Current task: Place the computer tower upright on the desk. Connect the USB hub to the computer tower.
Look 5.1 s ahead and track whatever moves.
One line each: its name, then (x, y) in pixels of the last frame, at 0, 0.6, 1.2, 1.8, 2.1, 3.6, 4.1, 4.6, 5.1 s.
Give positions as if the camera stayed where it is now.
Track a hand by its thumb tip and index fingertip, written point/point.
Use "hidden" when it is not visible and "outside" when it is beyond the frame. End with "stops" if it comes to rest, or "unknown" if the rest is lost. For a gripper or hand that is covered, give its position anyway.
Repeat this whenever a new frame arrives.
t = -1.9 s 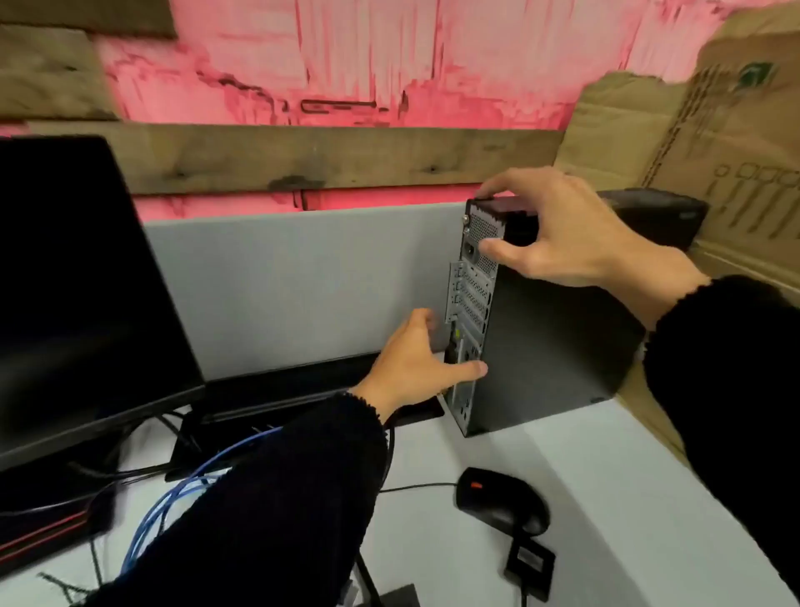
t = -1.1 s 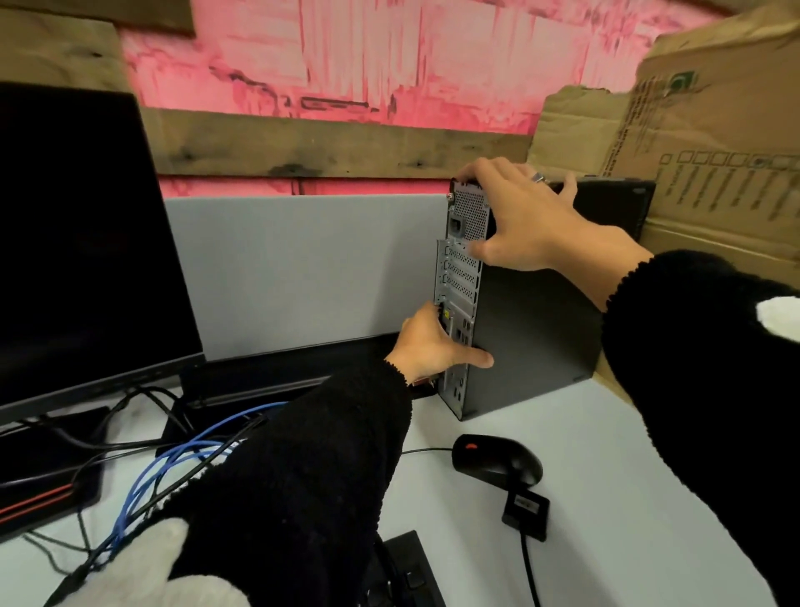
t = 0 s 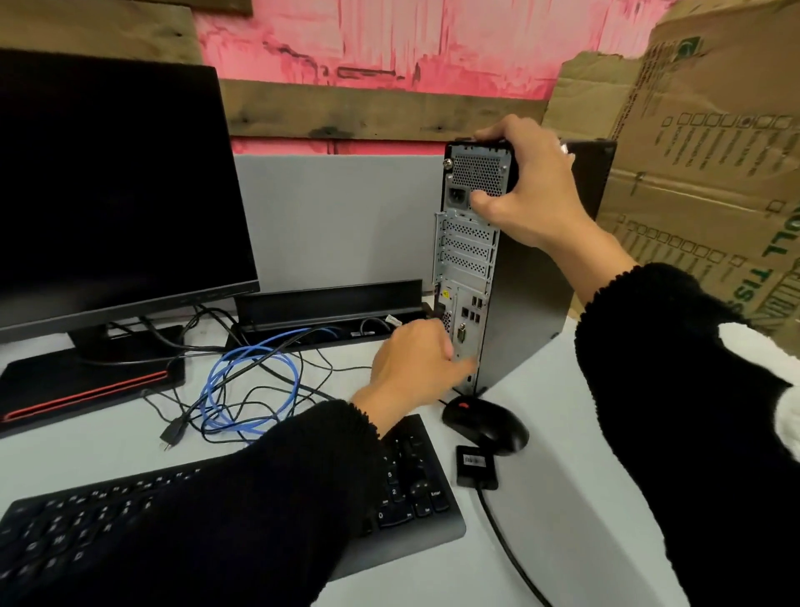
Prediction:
small black USB hub with short lead: (475, 467) (470, 418) (378, 338) (373, 359) (379, 362) (376, 325) (372, 335) (367, 338) (328, 308)
black HDMI cable: hidden hidden (355, 418) (355, 418) (357, 413) (327, 333) (329, 341) (327, 342) (285, 318)
left hand: (480, 364)/(449, 354) (489, 461)/(492, 444) (378, 363)/(375, 334) (342, 350)/(347, 354) (349, 411)/(354, 391) (324, 334)/(329, 319) (323, 342)/(331, 331) (323, 344)/(329, 339) (280, 323)/(280, 312)
right hand: (473, 188)/(478, 144) (476, 195)/(482, 146) (390, 341)/(386, 343) (381, 355)/(383, 352) (387, 369)/(389, 354) (379, 317)/(377, 303) (374, 329)/(374, 324) (367, 333)/(371, 331) (412, 335)/(412, 335)

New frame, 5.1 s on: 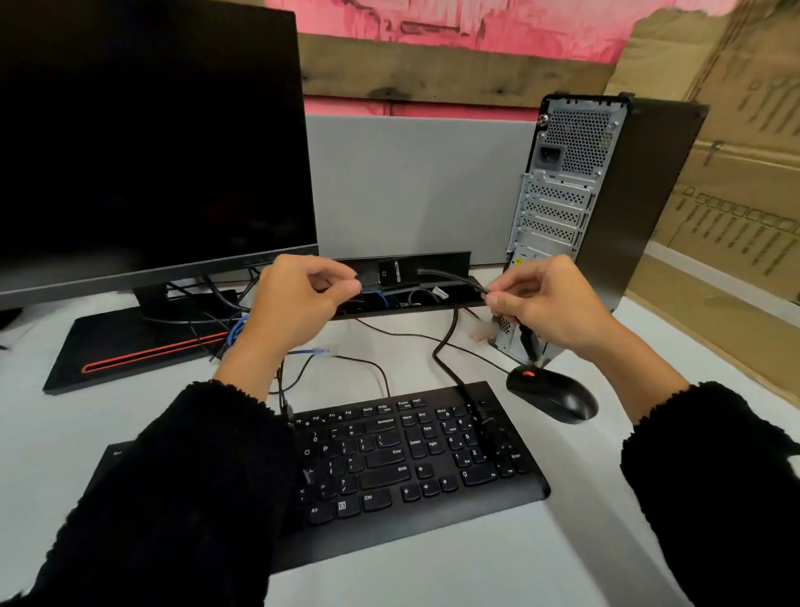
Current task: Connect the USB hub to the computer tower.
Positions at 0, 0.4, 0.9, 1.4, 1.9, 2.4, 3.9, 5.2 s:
small black USB hub with short lead: (396, 272) (411, 295) (425, 294) (509, 286) hidden hidden (377, 378) (390, 378)
black HDMI cable: (362, 278) hidden hidden hidden hidden hidden (360, 380) (360, 380)
left hand: (354, 284)/(354, 273) (428, 287)/(431, 289) (459, 303)/(450, 299) (540, 293)/(524, 290) (510, 267)/(492, 293) (503, 270)/(493, 306) (525, 367)/(513, 349) (445, 344)/(444, 342)
right hand: (488, 300)/(489, 300) (470, 300)/(463, 294) (511, 312)/(514, 290) (562, 293)/(564, 268) (544, 293)/(536, 287) (554, 280)/(543, 274) (630, 75)/(592, 109) (623, 82)/(580, 95)

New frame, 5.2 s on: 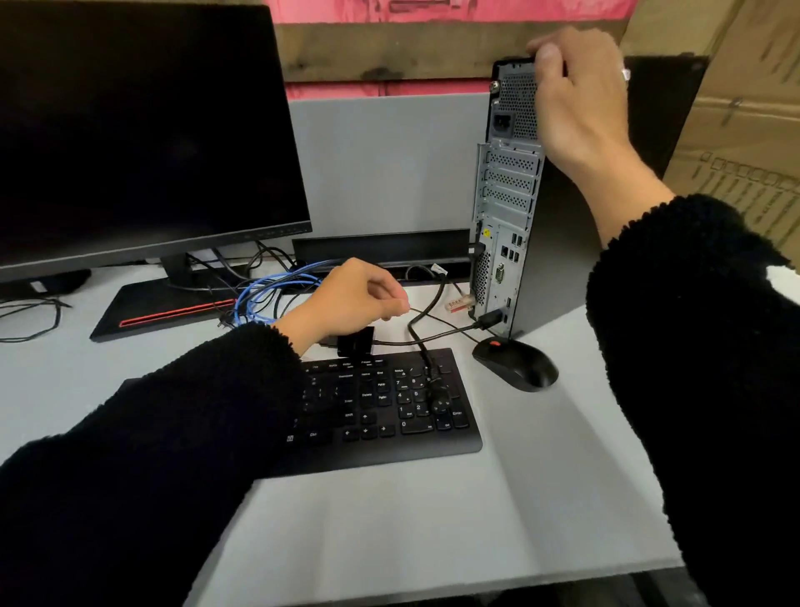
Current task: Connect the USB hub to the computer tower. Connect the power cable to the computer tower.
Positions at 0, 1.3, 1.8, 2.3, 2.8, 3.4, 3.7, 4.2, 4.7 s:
thick black power cable: (430, 369) (404, 299) (390, 291) (381, 219) (377, 225) (406, 166) (462, 124) (474, 111) (475, 116)
left hand: (407, 309)/(405, 307) (372, 273)/(369, 231) (372, 266)/(384, 251) (350, 238)/(363, 245) (389, 240)/(400, 219) (431, 183)/(443, 178) (462, 146)/(483, 137) (463, 115)/(468, 161) (468, 129)/(478, 150)
right hand: (555, 41)/(528, 59) (405, 245)/(394, 257) (379, 282)/(367, 283) (404, 232)/(399, 197) (400, 251)/(399, 225) (434, 142)/(442, 154) outside/(554, 5) (561, 32)/(528, 56) (552, 36)/(502, 60)

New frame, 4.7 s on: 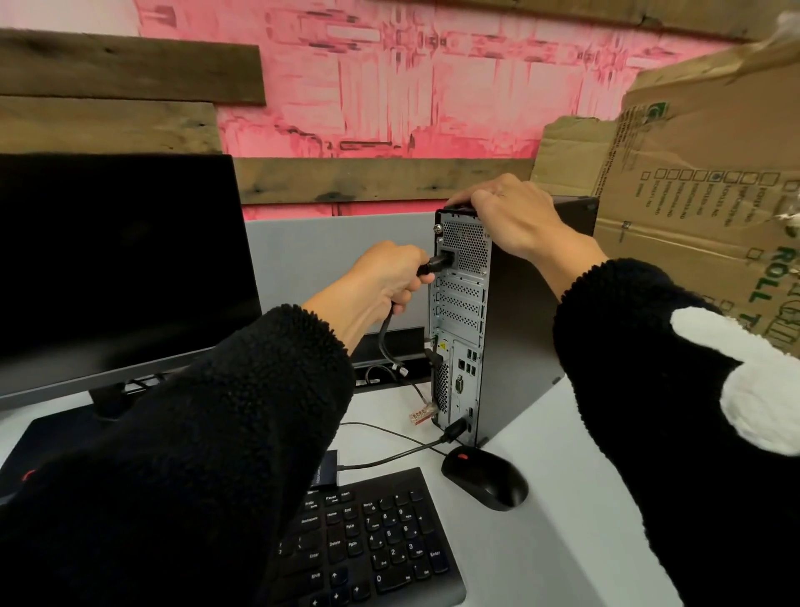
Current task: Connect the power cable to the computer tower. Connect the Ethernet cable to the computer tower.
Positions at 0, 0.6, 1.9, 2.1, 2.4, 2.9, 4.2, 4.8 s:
small black USB hub with short lead: (325, 469) (325, 469) hidden hidden hidden hidden (330, 441) (331, 441)
thick black power cable: (428, 267) (432, 259) (444, 259) (447, 259) (448, 259) (450, 259) (424, 266) (424, 266)
blue Ethernet cable: (209, 422) (209, 422) (209, 422) (209, 422) (209, 422) (209, 422) (209, 422) (256, 427)
black HDMI cable: hidden hidden hidden hidden hidden hidden (278, 460) (253, 507)
left hand: (419, 261)/(429, 281) (425, 251)/(430, 271) (431, 263)/(422, 267) (427, 273)/(420, 261) (427, 275)/(423, 267) (426, 271)/(420, 260) (313, 450)/(316, 432) (240, 445)/(241, 440)
right hand: (482, 196)/(443, 207) (482, 192)/(444, 205) (475, 192)/(442, 202) (474, 194)/(442, 203) (475, 194)/(440, 202) (473, 195)/(438, 204) (353, 429)/(347, 426) (375, 430)/(347, 415)

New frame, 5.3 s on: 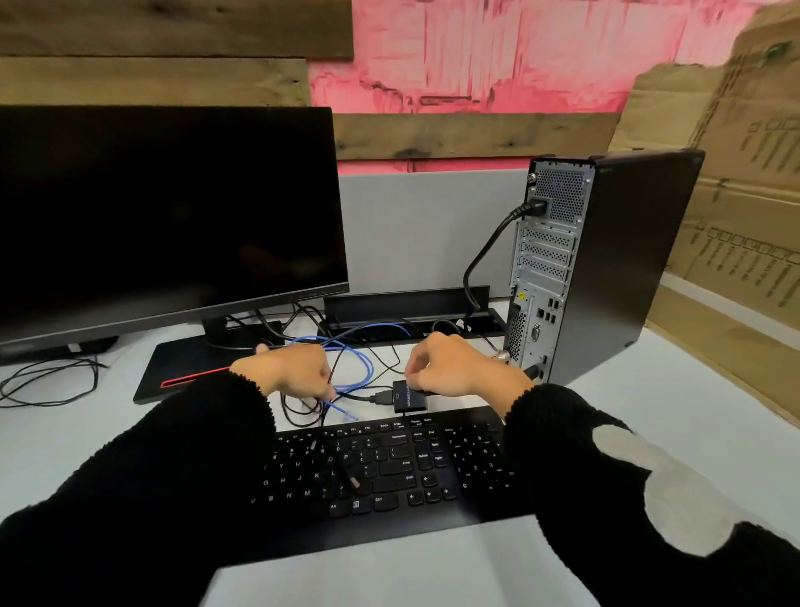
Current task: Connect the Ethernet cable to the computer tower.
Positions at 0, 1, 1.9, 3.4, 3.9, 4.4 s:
blue Ethernet cable: (344, 365) (418, 328) (403, 358) (383, 355) (395, 350) (432, 358)
thin black USB cable: (350, 478) (350, 478) (463, 480) (444, 467) stops
left hand: (333, 391)/(314, 397) (387, 341)/(393, 344) (391, 383)/(389, 374) (376, 352)/(377, 365) (456, 285)/(451, 294) (508, 287)/(504, 299)
right hand: (413, 378)/(407, 383) (462, 319)/(454, 316) (408, 416)/(418, 420) (398, 378)/(391, 379) (471, 288)/(469, 276) (570, 279)/(539, 254)

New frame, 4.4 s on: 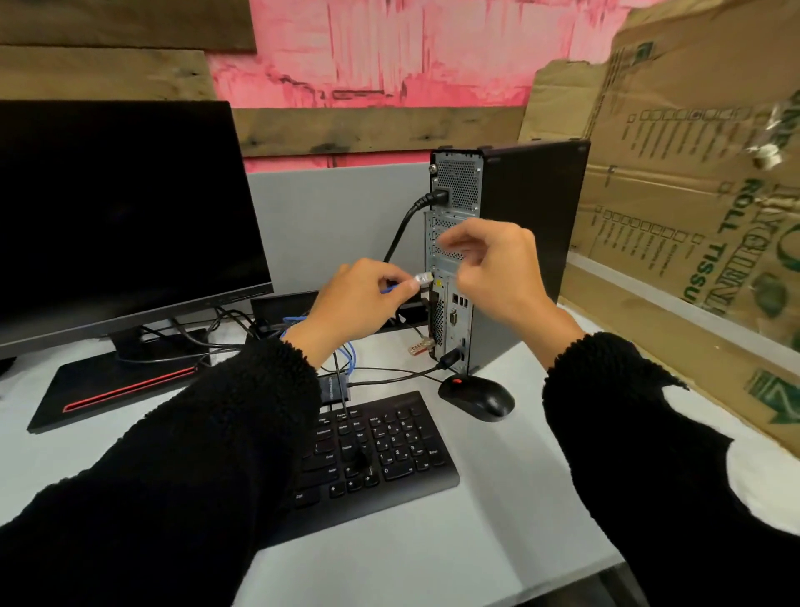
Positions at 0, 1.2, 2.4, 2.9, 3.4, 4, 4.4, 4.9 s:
blue Ethernet cable: (348, 350) (317, 334) (316, 341) stops
thin black USB cable: (359, 461) (359, 461) (434, 494) (428, 308) (447, 308) (455, 305) stops
left hand: (417, 275)/(416, 287) (453, 294)/(438, 314) (406, 477)/(403, 438) (418, 314)/(417, 316) (445, 304)/(433, 318) (449, 302)/(437, 317) (451, 298)/(440, 309) (458, 295)/(425, 305)
right hand: (471, 263)/(442, 242) (473, 128)/(468, 156) (468, 135)/(454, 148) (471, 138)/(456, 150) stops

